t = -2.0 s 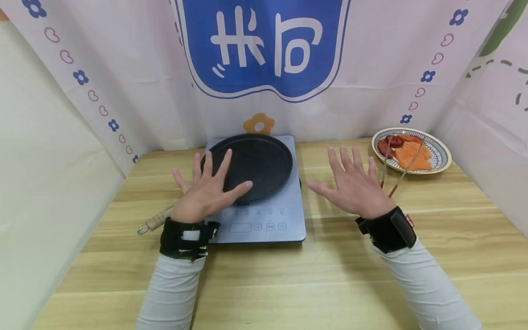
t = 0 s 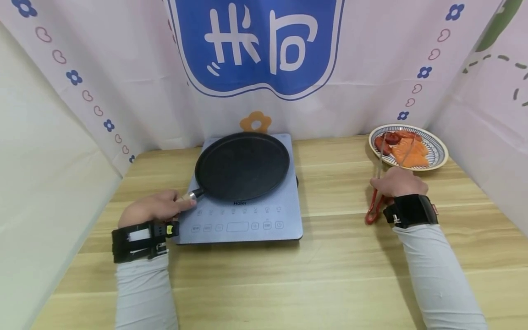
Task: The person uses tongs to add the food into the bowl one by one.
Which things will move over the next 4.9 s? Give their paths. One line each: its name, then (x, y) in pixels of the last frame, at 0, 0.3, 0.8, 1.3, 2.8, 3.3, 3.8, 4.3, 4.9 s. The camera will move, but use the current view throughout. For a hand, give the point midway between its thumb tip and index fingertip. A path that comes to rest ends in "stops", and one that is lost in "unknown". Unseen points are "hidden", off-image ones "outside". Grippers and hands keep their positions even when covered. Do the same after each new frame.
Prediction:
metal tongs with red handles: (389, 171) (390, 168) (387, 162) (395, 142) (420, 156) (418, 154) (416, 152) (413, 152) (409, 153)
right hand: (372, 184) (375, 183) (372, 178) (388, 153) (425, 171) (422, 165) (419, 163) unknown

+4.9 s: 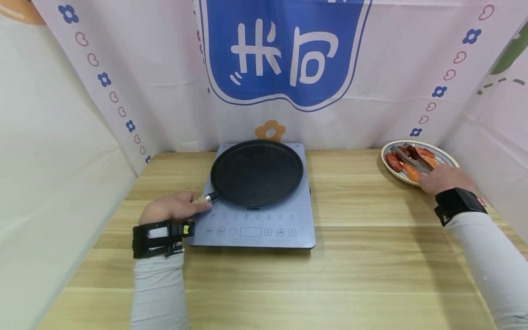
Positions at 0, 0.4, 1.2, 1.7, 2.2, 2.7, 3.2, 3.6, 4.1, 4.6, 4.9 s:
rounded dark red meat piece: (410, 151) (410, 151) (410, 152) (412, 150) (416, 146) (418, 145) (414, 145) (407, 144) stops
right hand: (423, 179) (425, 178) (426, 179) (429, 180) (433, 179) (435, 178) (433, 179) (427, 181) (421, 183) stops

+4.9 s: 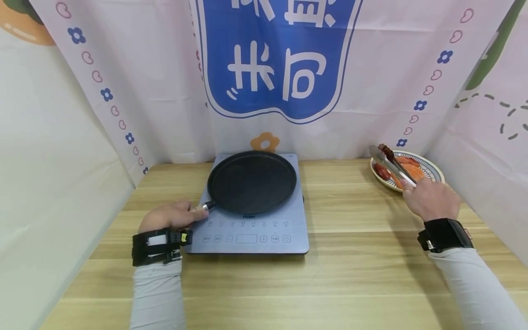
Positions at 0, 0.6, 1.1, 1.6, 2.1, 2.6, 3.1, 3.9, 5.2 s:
metal tongs with red handles: (401, 175) (390, 174) (380, 171) (374, 170) (367, 169) (361, 167) (355, 167) (343, 169) (317, 181)
rounded dark red meat piece: (386, 151) (376, 152) (366, 149) (359, 147) (351, 147) (344, 143) (336, 144) (322, 143) (295, 159)
right hand: (404, 190) (391, 188) (380, 182) (375, 185) (369, 184) (362, 182) (355, 184) (346, 185) (325, 197)

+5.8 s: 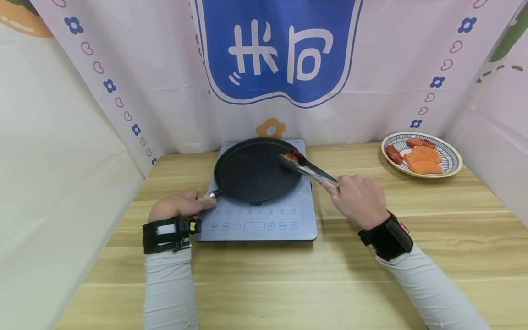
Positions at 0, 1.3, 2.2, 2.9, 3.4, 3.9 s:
metal tongs with red handles: (319, 175) (319, 176) (319, 172) (325, 166) (329, 164) (334, 161)
right hand: (327, 191) (326, 193) (327, 189) (332, 184) (335, 182) (339, 177)

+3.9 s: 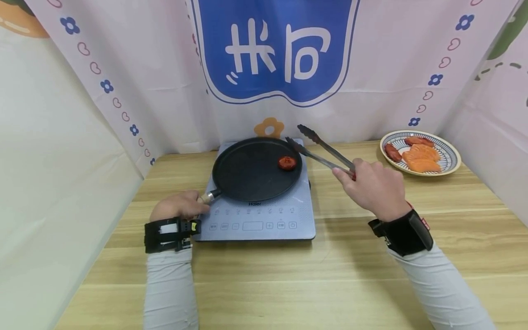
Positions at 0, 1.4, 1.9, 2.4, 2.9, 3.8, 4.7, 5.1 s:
metal tongs with red handles: (332, 159) (349, 155) (356, 154) (363, 152) (371, 154) (388, 154) (404, 156) (410, 159)
right hand: (337, 176) (352, 171) (359, 170) (365, 171) (373, 169) (389, 166) (407, 172) (414, 172)

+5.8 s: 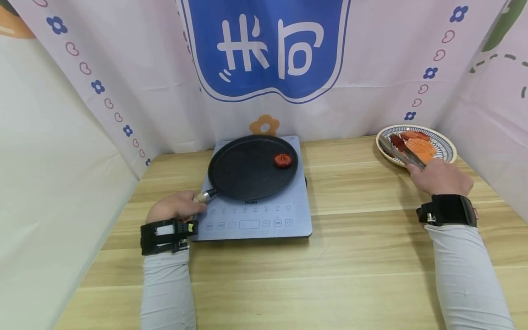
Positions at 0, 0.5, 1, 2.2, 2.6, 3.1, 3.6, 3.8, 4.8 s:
metal tongs with red handles: (409, 158) (409, 158) (409, 159) (408, 161) (408, 161) (408, 160) (406, 158) (404, 156) (394, 148)
oblong dark red meat piece: (397, 142) (396, 143) (397, 143) (391, 144) (392, 144) (394, 142) (392, 139) (391, 137) (378, 126)
right hand: (413, 172) (412, 173) (412, 174) (410, 178) (413, 172) (413, 171) (412, 169) (410, 170) (398, 161)

